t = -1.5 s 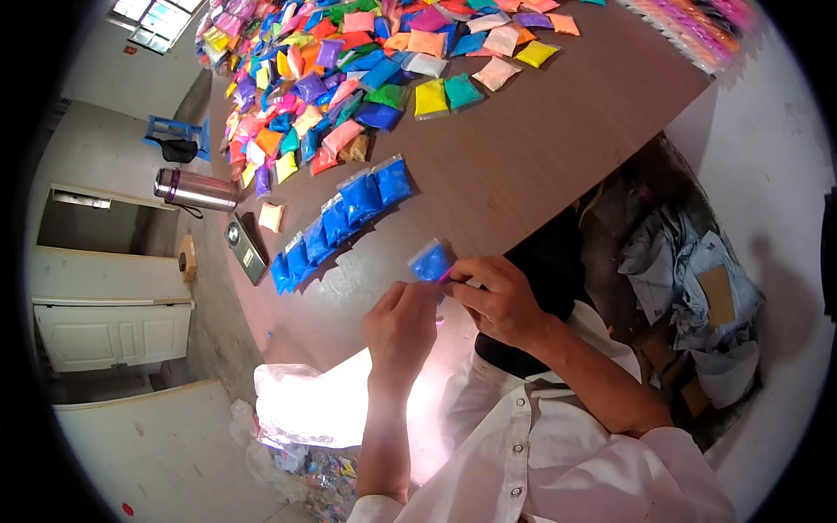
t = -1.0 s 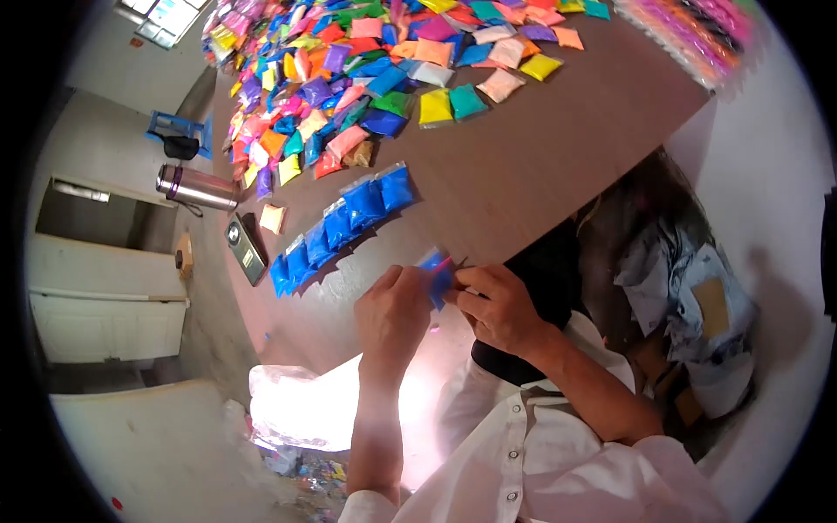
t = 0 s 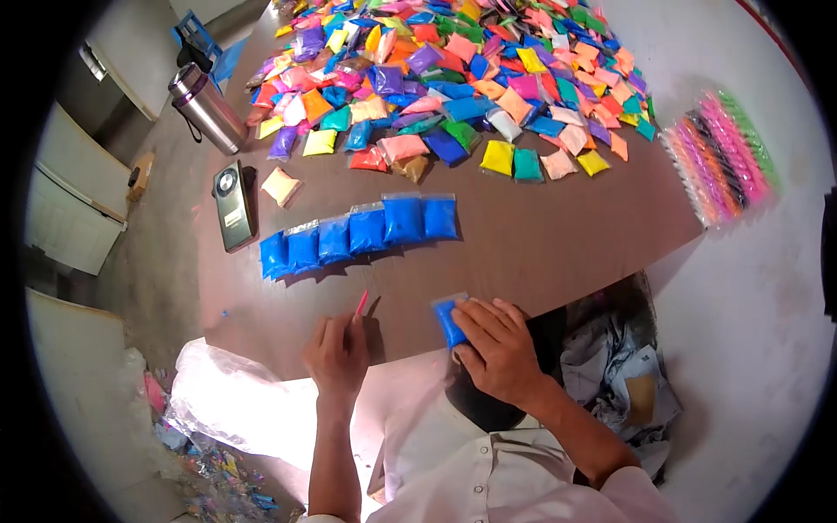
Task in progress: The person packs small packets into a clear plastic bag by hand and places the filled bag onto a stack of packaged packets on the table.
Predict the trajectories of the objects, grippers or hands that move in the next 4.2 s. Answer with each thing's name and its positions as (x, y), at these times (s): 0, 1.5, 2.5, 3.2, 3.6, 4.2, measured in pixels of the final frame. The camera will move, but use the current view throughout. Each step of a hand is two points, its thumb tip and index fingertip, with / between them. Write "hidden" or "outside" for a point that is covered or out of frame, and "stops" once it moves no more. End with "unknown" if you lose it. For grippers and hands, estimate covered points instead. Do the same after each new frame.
pink plastic tool: (361, 303) (357, 308) (357, 302) (360, 300) (311, 309) (289, 324)
blue packet: (451, 320) (432, 217) stops
left hand: (356, 316)/(354, 320) (350, 319)/(348, 319) (352, 317)/(351, 319) (354, 317)/(351, 318) (310, 324)/(307, 323) (229, 409)/(234, 415)
right hand: (460, 345)/(458, 311) (433, 238)/(430, 206) (548, 271)/(553, 251) (551, 273)/(554, 260) (552, 271)/(553, 260) (549, 266)/(548, 256)

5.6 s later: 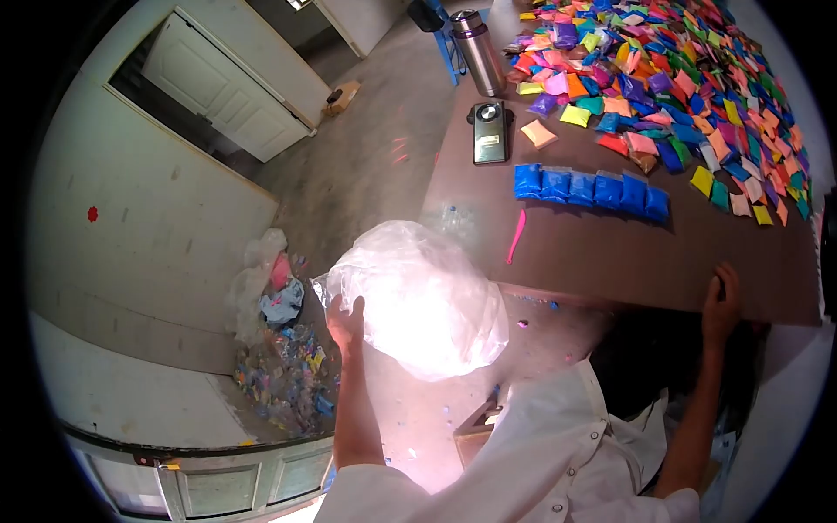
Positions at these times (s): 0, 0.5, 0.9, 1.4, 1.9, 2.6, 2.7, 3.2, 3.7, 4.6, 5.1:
clear plastic bag: hidden (318, 294) (326, 287) (345, 239) (628, 295) (677, 316) (686, 321) (687, 314) (709, 323) (719, 377) (727, 382)
clear plastic bag: hidden hidden hidden (306, 340) (306, 340) (415, 272) (418, 267) hidden hidden hidden hidden
left hand: (356, 299)/(342, 296) (335, 302)/(336, 303) (304, 284)/(308, 287) (397, 337)/(400, 338) (448, 342)/(435, 318) (422, 274)/(419, 270) (425, 271)/(419, 269) (378, 282)/(361, 274) (653, 381)/(663, 325) (675, 414)/(679, 407) (653, 392)/(654, 381)
right hand: (719, 279)/(721, 270) (722, 279)/(723, 270) (690, 288)/(691, 273) (596, 304)/(591, 279) (642, 316)/(636, 298) (685, 345)/(695, 326) (689, 350)/(694, 330) (669, 344)/(671, 330) (715, 347)/(718, 335) (741, 386)/(745, 371) (766, 398)/(770, 381)

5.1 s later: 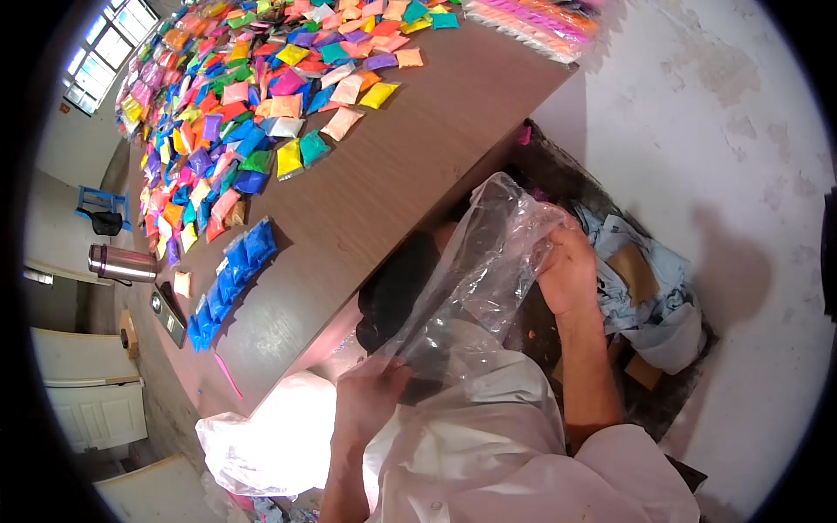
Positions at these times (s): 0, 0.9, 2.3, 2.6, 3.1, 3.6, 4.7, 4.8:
clear plastic bag: (471, 281) (447, 275) (430, 305) (419, 297) (409, 261) (346, 198) (327, 169) (331, 172)
left hand: (405, 373)/(399, 363) (403, 384)/(381, 366) (347, 242)/(344, 226) (312, 227)/(310, 211) (342, 290)/(357, 291) (295, 233)/(312, 243) (329, 230)/(322, 212) (322, 228)/(311, 212)
right hand: (553, 225)/(538, 206) (523, 222)/(516, 217) (500, 221)/(487, 217) (494, 206)/(482, 202) (469, 156)/(459, 153) (409, 142)/(420, 130) (399, 140)/(400, 137) (397, 142)/(398, 138)

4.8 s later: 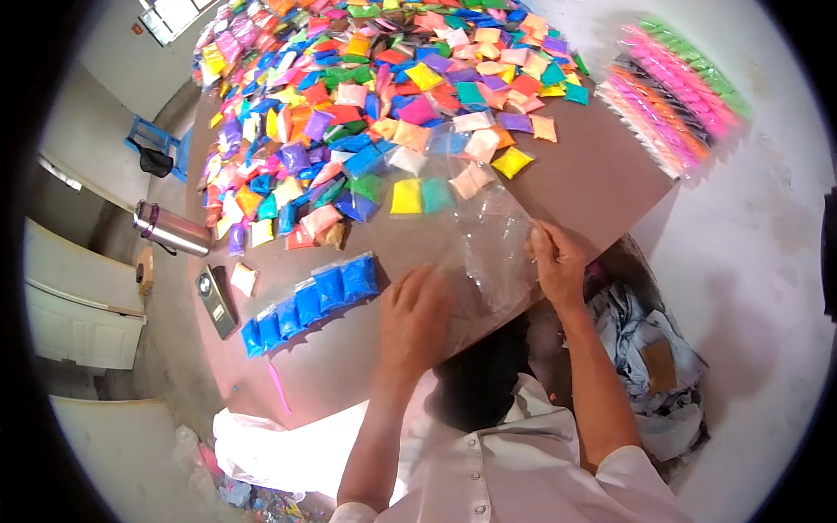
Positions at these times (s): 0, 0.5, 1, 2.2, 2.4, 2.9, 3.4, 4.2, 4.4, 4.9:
clear plastic bag: (458, 235) (458, 238) (461, 241) (488, 235) (487, 237) (485, 238) (484, 237) (478, 234) (480, 239) (474, 247)
blue packet: (358, 276) (364, 272) (393, 287) (527, 253) (529, 254) (532, 253) (540, 252) (535, 262) (536, 264) (529, 266)
left hand: (446, 297)/(440, 280) (355, 276)/(354, 251) (383, 290)/(378, 274) (516, 272)/(517, 253) (510, 271)/(516, 255) (519, 272)/(525, 254) (528, 275)/(534, 255) (539, 284)/(533, 266) (522, 285)/(535, 267) (404, 281)/(403, 272)
right hand: (534, 232)/(530, 224) (533, 234)/(533, 226) (530, 236)/(531, 227) (563, 229)/(564, 215) (564, 250)/(569, 239) (562, 250)/(562, 244) (562, 238)/(561, 230) (551, 240)/(552, 229) stops

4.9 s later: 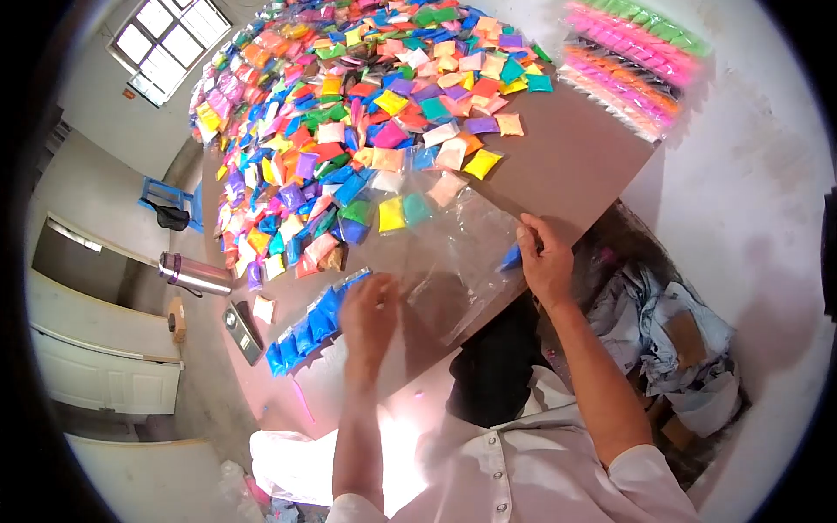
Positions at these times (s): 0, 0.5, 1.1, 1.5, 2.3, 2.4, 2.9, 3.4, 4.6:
blue packet: (510, 258) (512, 257) (509, 258) (510, 255) (506, 264) (506, 265) (505, 265) (504, 262) (499, 270)
blue packet: (354, 285) (362, 292) (480, 252) (502, 243) (497, 254) (497, 254) (497, 253) (497, 252) (494, 259)
blue packet: (333, 307) (333, 307) (333, 307) (333, 307) (333, 307) (336, 293) (351, 304) (480, 245) (491, 252)
left hand: (393, 288)/(390, 281) (357, 290)/(352, 266) (466, 266)/(462, 257) (486, 257)/(488, 246) (402, 284)/(398, 272) (349, 287)/(341, 274) (346, 306)/(340, 288) (460, 264)/(456, 254) (467, 265)/(475, 250)
right hand: (523, 228)/(525, 216) (522, 229)/(526, 219) (520, 230)/(523, 220) (520, 228)/(520, 219) (513, 233)/(518, 226) (513, 233)/(518, 226) (511, 235)/(516, 226) (511, 235)/(516, 225) (506, 234)/(503, 225)

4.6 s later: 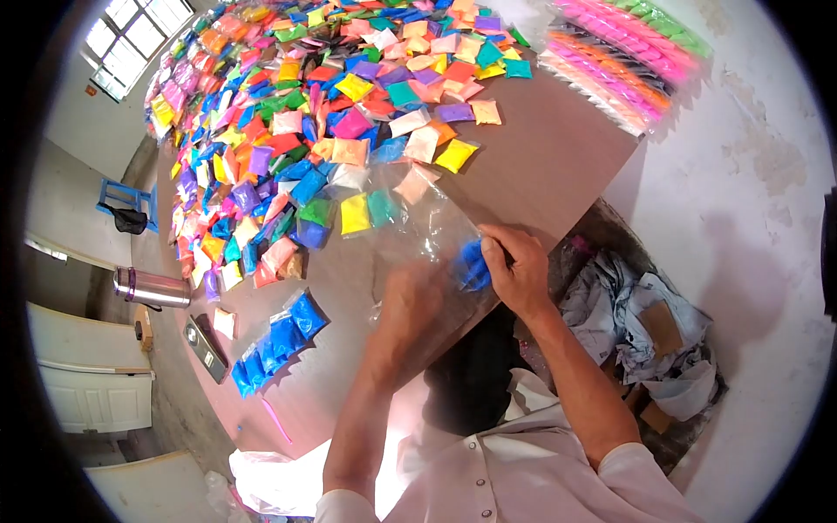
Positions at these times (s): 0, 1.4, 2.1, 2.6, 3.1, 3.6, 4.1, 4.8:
clear plastic bag: (416, 248) (416, 268) (416, 254) (405, 259) (405, 270) (407, 266) (407, 256) (400, 268)
blue packet: (480, 278) (480, 281) (480, 287) (474, 294) stops
blue packet: (475, 267) (473, 272) (474, 276) (467, 285) stops
blue packet: (468, 255) (463, 260) (467, 264) (458, 274) stops
blue packet: (306, 314) (384, 286) (460, 249) (449, 263) stops
blue packet: (285, 333) (285, 333) (285, 333) (285, 333) (306, 372) (384, 313) (449, 267) (427, 285)
left hand: (444, 273)/(452, 255) (372, 298)/(364, 283) (434, 268)/(436, 255) (410, 300)/(406, 282) (301, 346)/(299, 327) (364, 295)/(364, 290) (416, 275)/(416, 257) (375, 303)/(375, 289)
right hand: (487, 238)/(483, 227) (480, 244)/(484, 234) (480, 245)/(480, 231) (470, 250)/(474, 240) (472, 252)/(474, 242) (473, 251)/(474, 241) (472, 252)/(471, 235) (467, 249)/(465, 236)

